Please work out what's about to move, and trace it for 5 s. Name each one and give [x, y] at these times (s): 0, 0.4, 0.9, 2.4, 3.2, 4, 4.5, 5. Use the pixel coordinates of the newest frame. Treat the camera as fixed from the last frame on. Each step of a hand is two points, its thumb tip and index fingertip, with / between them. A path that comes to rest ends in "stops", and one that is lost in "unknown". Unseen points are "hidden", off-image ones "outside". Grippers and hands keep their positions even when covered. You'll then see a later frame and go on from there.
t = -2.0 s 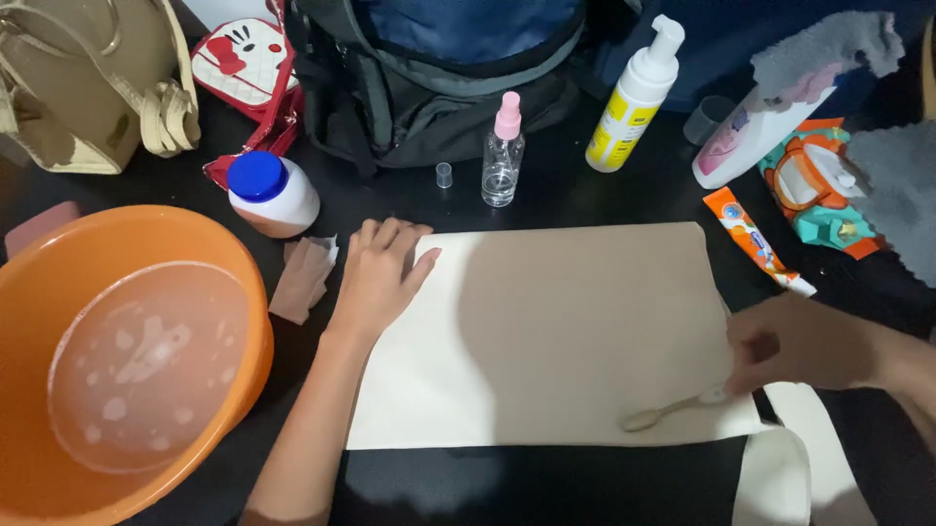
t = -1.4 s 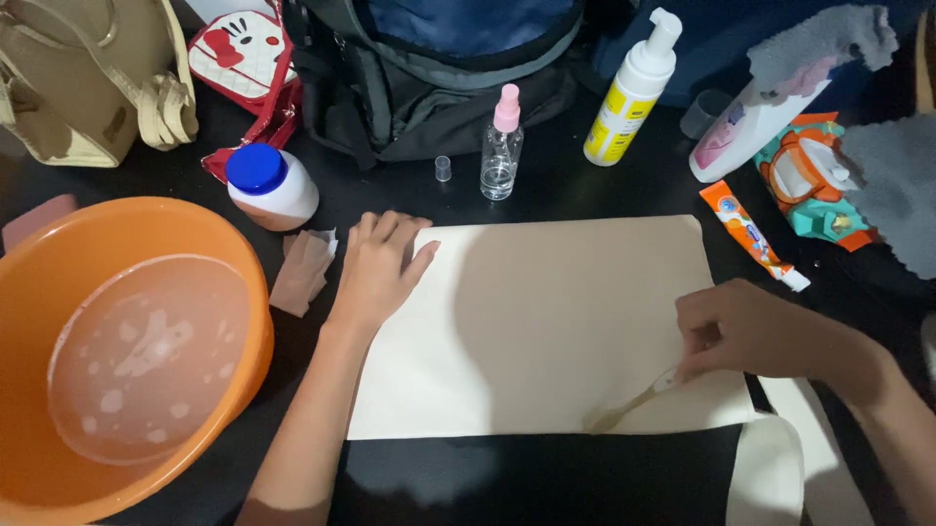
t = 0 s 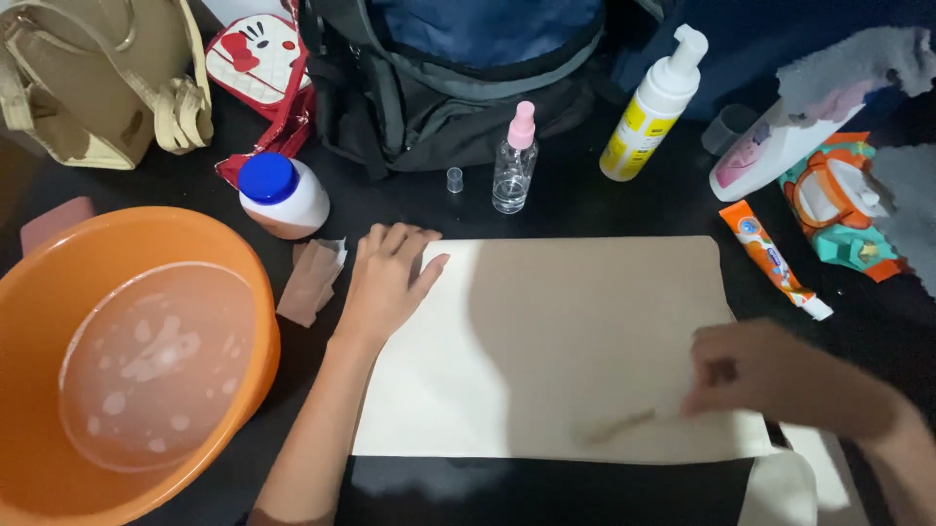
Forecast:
white and beige toothbrush: [663, 412] [651, 383] [634, 302] [652, 326] [702, 419] [625, 274] [608, 279] [645, 280]
right hand: [680, 415]/[725, 396] [665, 382]/[705, 378] [655, 309]/[679, 315] [675, 335]/[700, 341] [726, 416]/[756, 416] [639, 278]/[657, 293] [622, 288]/[640, 299] [657, 288]/[686, 306]

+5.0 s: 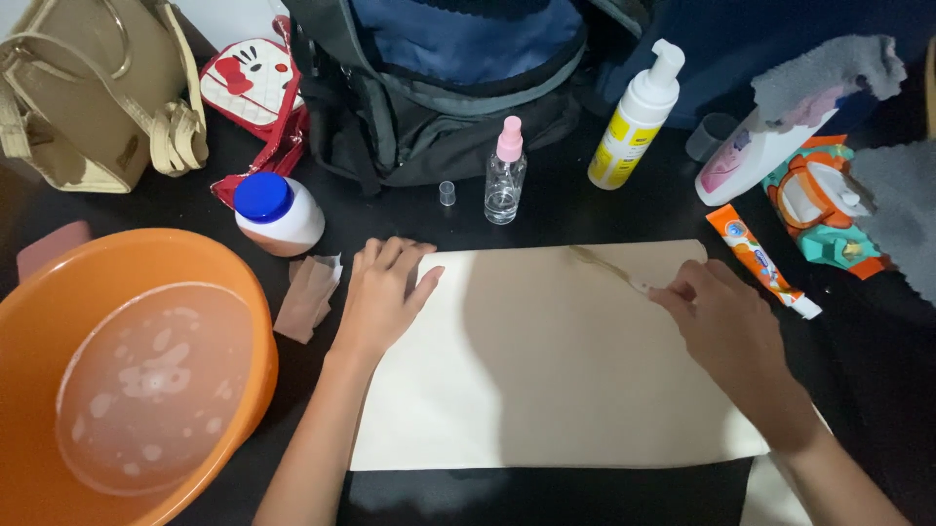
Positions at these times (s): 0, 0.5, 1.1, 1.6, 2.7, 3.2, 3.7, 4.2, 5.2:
white and beige toothbrush: [638, 285] [671, 274] [687, 329] [707, 387] [665, 334] [641, 378] [614, 299] [626, 374] [615, 305]
right hand: [649, 292]/[678, 308] [685, 281]/[707, 304] [713, 327]/[721, 335] [730, 387]/[758, 382] [686, 335]/[708, 342] [657, 376]/[688, 367] [629, 302]/[658, 306] [647, 368]/[665, 364] [629, 309]/[656, 304]

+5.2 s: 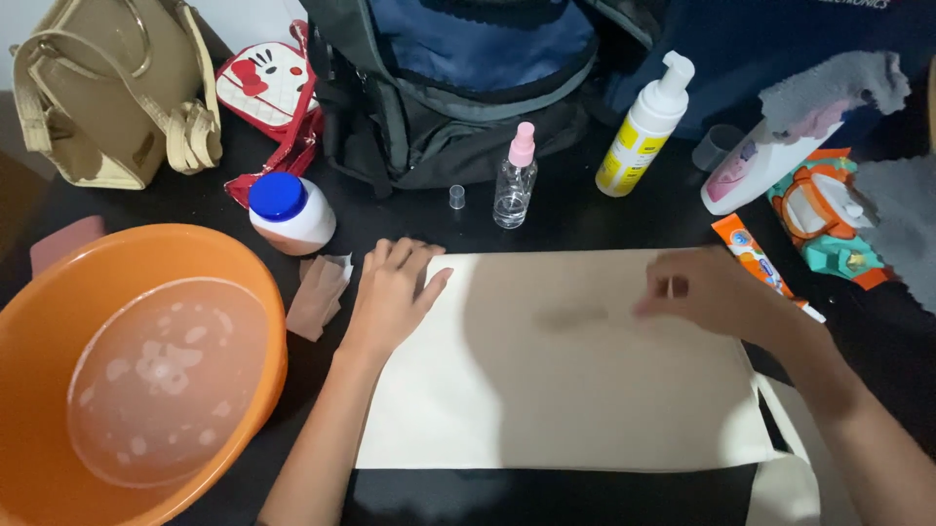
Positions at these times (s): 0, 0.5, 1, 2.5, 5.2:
white and beige toothbrush: [620, 311] [609, 270] [616, 276] [623, 342] hidden
right hand: [634, 315]/[661, 310] [627, 266]/[645, 275] [625, 280]/[652, 286] [636, 345]/[672, 342] unknown

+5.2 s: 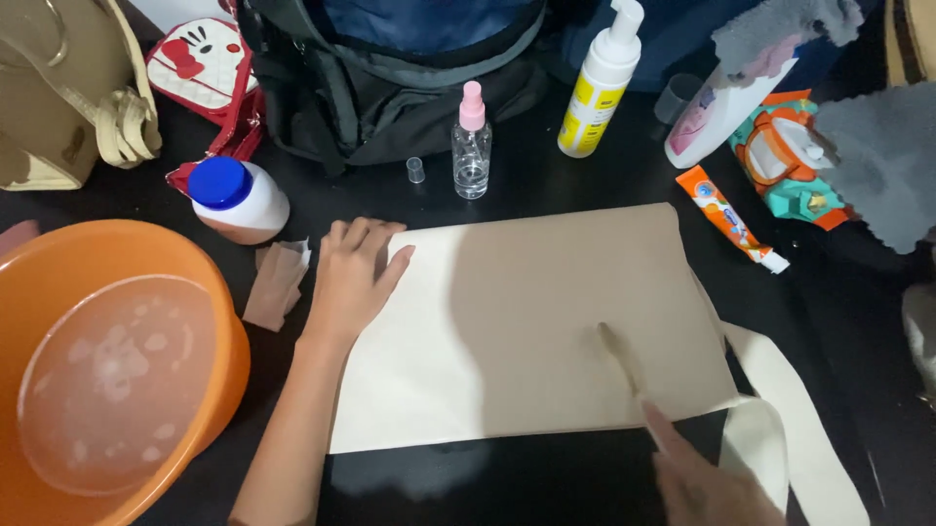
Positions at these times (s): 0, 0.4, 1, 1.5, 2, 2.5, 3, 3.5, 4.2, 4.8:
white and beige toothbrush: hidden [584, 391] [578, 353] [552, 304] [549, 266] [552, 321] [592, 425] [547, 299] [579, 361] [605, 272]

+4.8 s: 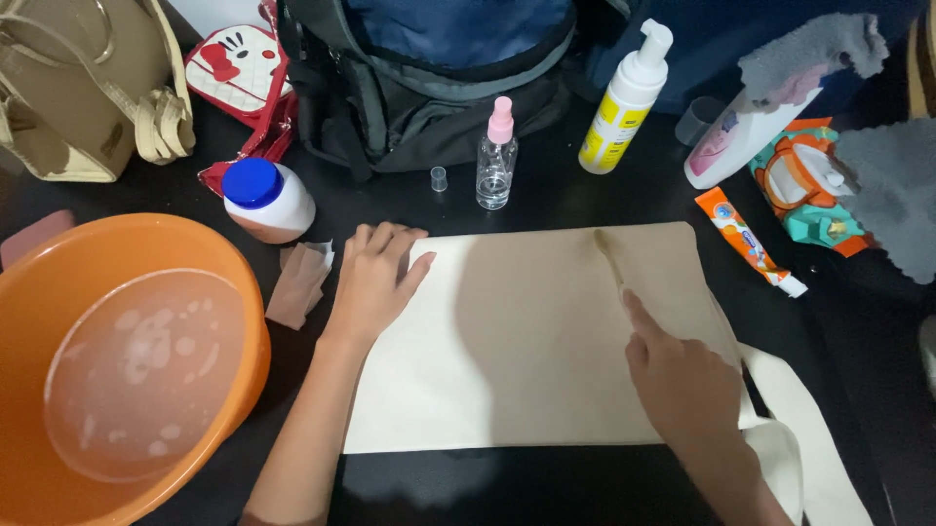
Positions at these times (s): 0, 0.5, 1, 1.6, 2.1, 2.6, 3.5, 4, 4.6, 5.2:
white and beige toothbrush: [623, 289] [609, 311] [634, 355] [569, 434] [597, 400] [628, 361] [366, 381] [137, 399] [219, 382] [229, 378]
right hand: [633, 343]/[624, 296] [627, 367]/[616, 320] [647, 413]/[635, 357] [587, 508]/[594, 472] unknown

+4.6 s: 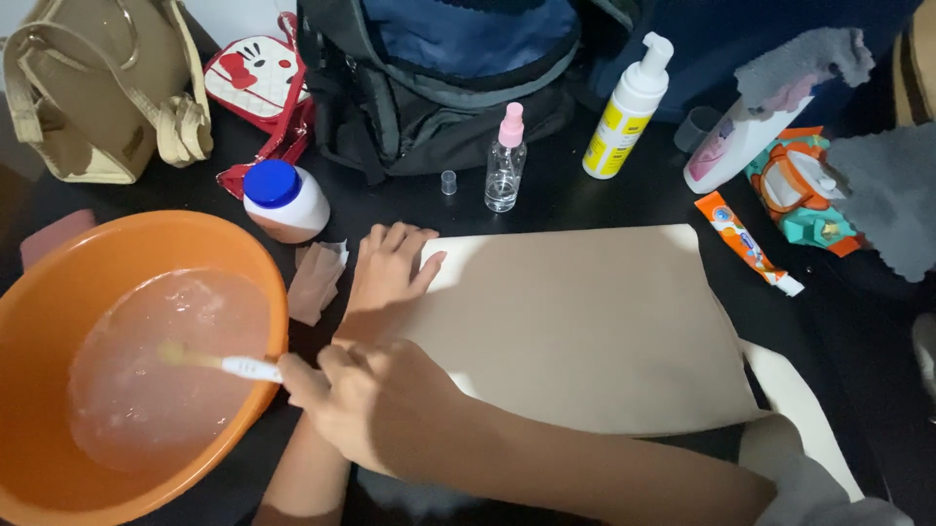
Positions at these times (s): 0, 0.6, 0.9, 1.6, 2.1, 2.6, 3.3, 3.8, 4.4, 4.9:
white and beige toothbrush: [249, 368] [259, 364] [292, 409] [428, 354] [675, 312] [645, 263] [634, 247] [651, 255] [613, 245] [611, 253]
left hand: [439, 254]/[434, 235] [439, 254]/[434, 235] [439, 255]/[434, 236] [440, 256]/[437, 237] [440, 256]/[438, 234] [440, 256]/[439, 234] [444, 262]/[447, 241] [448, 262]/[447, 246] [462, 253]/[483, 246] [465, 254]/[489, 245]
right hand: [320, 375]/[292, 358] [336, 412]/[317, 364] [394, 442]/[375, 400] [448, 419]/[456, 430] [706, 349]/[678, 306] [664, 270]/[657, 271] [655, 254]/[652, 246] [666, 265]/[659, 263] [637, 257]/[624, 252] [637, 263]/[616, 258]

